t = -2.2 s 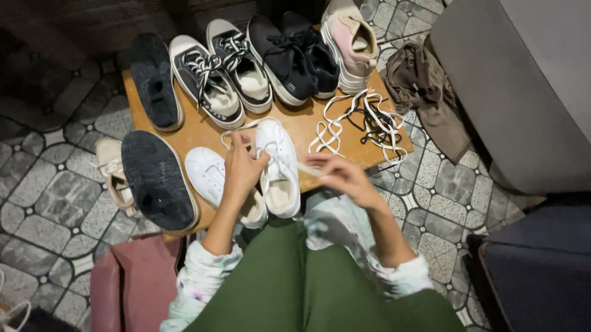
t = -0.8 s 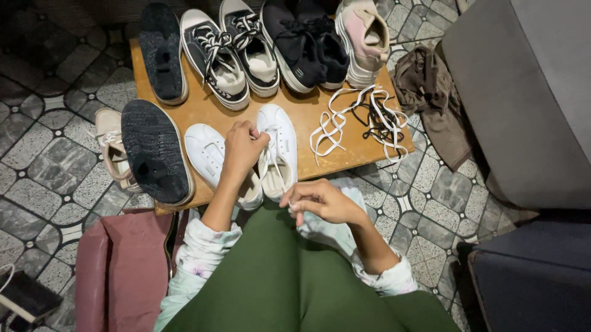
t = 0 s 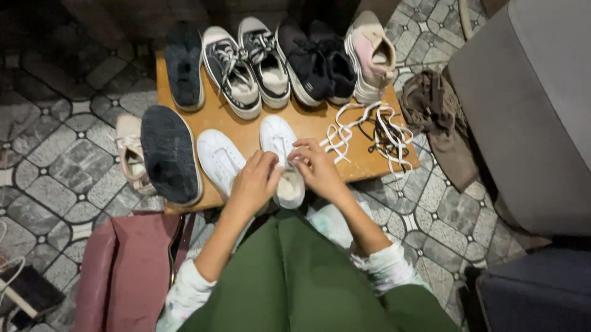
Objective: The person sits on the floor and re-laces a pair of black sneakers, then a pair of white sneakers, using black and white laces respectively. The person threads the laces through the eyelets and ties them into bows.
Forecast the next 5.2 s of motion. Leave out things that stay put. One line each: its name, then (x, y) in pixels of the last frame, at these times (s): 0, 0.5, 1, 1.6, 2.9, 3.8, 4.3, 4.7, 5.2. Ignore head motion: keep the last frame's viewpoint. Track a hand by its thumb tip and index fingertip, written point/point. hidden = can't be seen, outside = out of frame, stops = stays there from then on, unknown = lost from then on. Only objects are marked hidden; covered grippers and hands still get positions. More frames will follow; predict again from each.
white sneaker: (282, 160) (282, 159) (283, 158) (283, 161) (284, 160) (285, 158) (278, 159) (267, 166) (269, 160)
white shoelace: (284, 157) (280, 152) (281, 150) (366, 131) (277, 150) (278, 152) (275, 148) (161, 140) (265, 147)
left hand: (281, 174)/(275, 162) (275, 162)/(267, 152) (281, 163)/(269, 151) (280, 162)/(268, 145) (264, 153)/(264, 147) (275, 146)/(272, 144) (248, 128)/(251, 129) (28, 100)/(45, 104) (255, 140)/(254, 131)
right hand: (294, 162)/(289, 156) (290, 159)/(281, 142) (291, 155)/(288, 146) (463, 118)/(461, 108) (280, 148)/(282, 145) (282, 146)/(280, 142) (277, 157)/(284, 132) (273, 175)/(278, 134) (284, 160)/(284, 137)

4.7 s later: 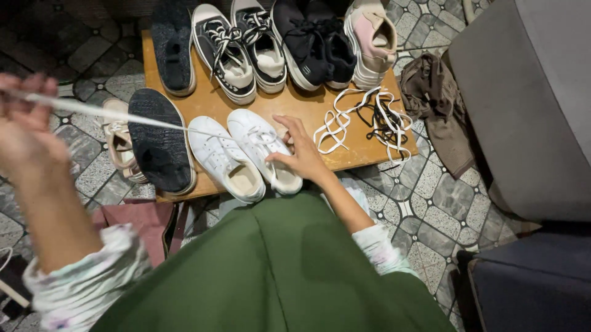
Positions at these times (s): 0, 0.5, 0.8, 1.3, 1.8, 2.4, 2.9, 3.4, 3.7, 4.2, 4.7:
white sneaker: (264, 151) (266, 144) (267, 145) (266, 144) (265, 146) (267, 145) (268, 147) (276, 75) stops
white shoelace: (152, 123) (262, 131) (263, 133) (225, 129) (238, 133) (207, 124) (246, 130) (230, 99) (235, 96) (230, 121) (254, 97)
left hand: (4, 75)/(23, 80) (252, 124)/(250, 114) (253, 127)/(245, 122) (180, 128)/(183, 130) (221, 134)/(218, 118) (269, 150)/(272, 142) (248, 127)/(255, 123) (178, 84)/(184, 77) (214, 88)/(220, 80) (169, 116)/(169, 93) (262, 103)/(258, 99)
right hand: (270, 160)/(275, 118) (281, 145)/(281, 121) (276, 143)/(278, 111) (278, 145)/(281, 110) (277, 145)/(282, 111) (278, 145)/(284, 112) (279, 147)/(282, 114) (289, 94)/(301, 63) (284, 99)/(295, 70) (282, 105)/(293, 71) (280, 110)/(294, 74)

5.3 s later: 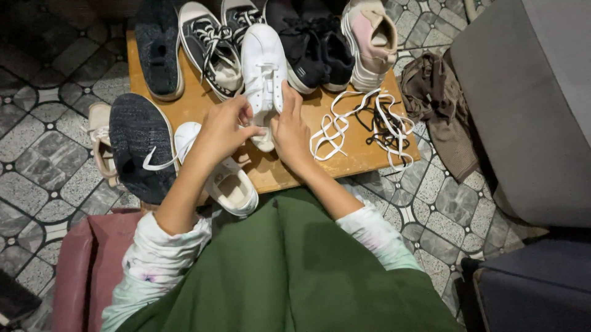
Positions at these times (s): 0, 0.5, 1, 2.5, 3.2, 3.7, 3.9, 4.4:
white shoelace: (244, 103) (235, 101) (231, 107) (245, 90) (263, 82) stops
left hand: (260, 130)/(246, 116) (250, 139)/(243, 134) (262, 142)/(249, 140) (255, 89)/(258, 83) (266, 81)/(266, 70) (270, 78)/(252, 62) (268, 79)/(250, 66) (266, 81)/(258, 72)
right hand: (276, 118)/(286, 80) (277, 118)/(287, 80) (276, 119)/(287, 79) (273, 118)/(285, 79) (280, 89)/(287, 78) (280, 89)/(282, 79) (278, 91)/(282, 80) (274, 97)/(281, 80)

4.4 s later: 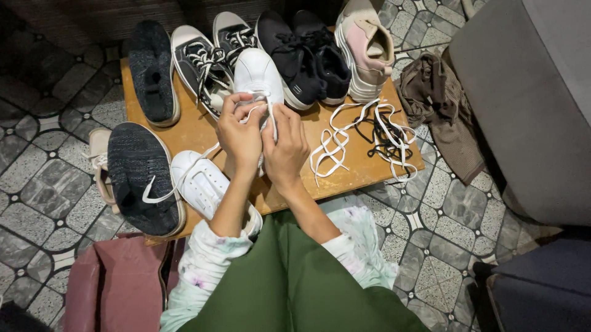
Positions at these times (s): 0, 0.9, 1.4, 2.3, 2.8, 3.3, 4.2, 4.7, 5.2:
white sneaker: (260, 106) (254, 108) (253, 109) (254, 119) (255, 115) (255, 119) (260, 121) (258, 118) (258, 116)
white shoelace: (256, 107) (266, 106) (264, 109) (310, 102) (258, 106) (310, 102) (256, 111) (248, 105) (247, 105)
left hand: (261, 107)/(251, 98) (260, 106)/(261, 103) (260, 104)/(260, 99) (262, 115)/(248, 90) (262, 117)/(224, 91) (261, 119)/(229, 90) (243, 128)/(238, 114) (237, 126)/(231, 105) (239, 126)/(234, 106)
right hand: (269, 123)/(275, 106) (271, 121)/(273, 104) (279, 110)/(275, 98) (440, 98)/(437, 100) (274, 109)/(275, 100) (389, 102)/(390, 102) (312, 113)/(307, 108) (255, 122)/(261, 114) (257, 120)/(259, 113)

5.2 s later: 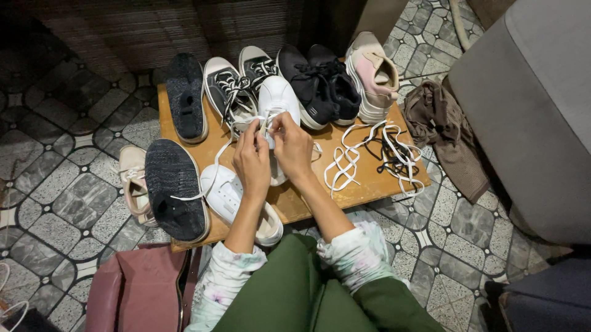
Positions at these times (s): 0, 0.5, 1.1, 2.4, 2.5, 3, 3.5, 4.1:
white sneaker: (276, 127) (277, 131) (291, 129) (288, 131) stops
white shoelace: (268, 118) (269, 125) (248, 142) (249, 140) (243, 138) (213, 160) (237, 167) (269, 139)
left hand: (260, 135)/(256, 119) (259, 130)/(259, 127) (162, 144)/(169, 147) (216, 160)/(209, 157) (205, 152)/(202, 149) (69, 258)/(70, 256) (160, 218)/(173, 208) (257, 160)/(264, 152)
right hand: (275, 130)/(278, 125) (275, 140)/(276, 125) (303, 148)/(313, 132) (298, 150)/(305, 135) (298, 152)/(305, 136) (295, 153)/(302, 136) stops

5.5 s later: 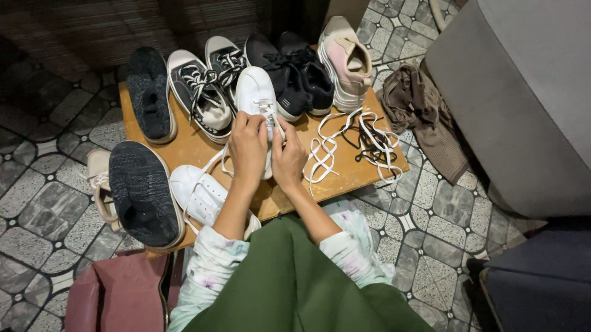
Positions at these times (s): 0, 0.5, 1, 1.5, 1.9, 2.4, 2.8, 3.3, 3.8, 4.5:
white shoelace: (266, 111) (263, 113) (260, 114) (260, 116) (263, 118) (296, 118) (299, 124) (262, 122) (261, 124) (255, 120)
left hand: (264, 124)/(262, 120) (258, 123)/(259, 122) (256, 126)/(257, 123) (259, 125)/(258, 121) (261, 146)/(252, 118) (244, 151)/(221, 116) (250, 148)/(236, 126) (248, 138)/(238, 136) (247, 142)/(242, 137) (241, 136)/(243, 136)
right hand: (277, 130)/(279, 117) (271, 134)/(274, 119) (266, 136)/(271, 120) (269, 133)/(270, 121) (278, 124)/(278, 125) (414, 121)/(407, 120) (432, 114)/(441, 111) (286, 132)/(287, 129) (282, 130)/(278, 124) (255, 137)/(256, 132)

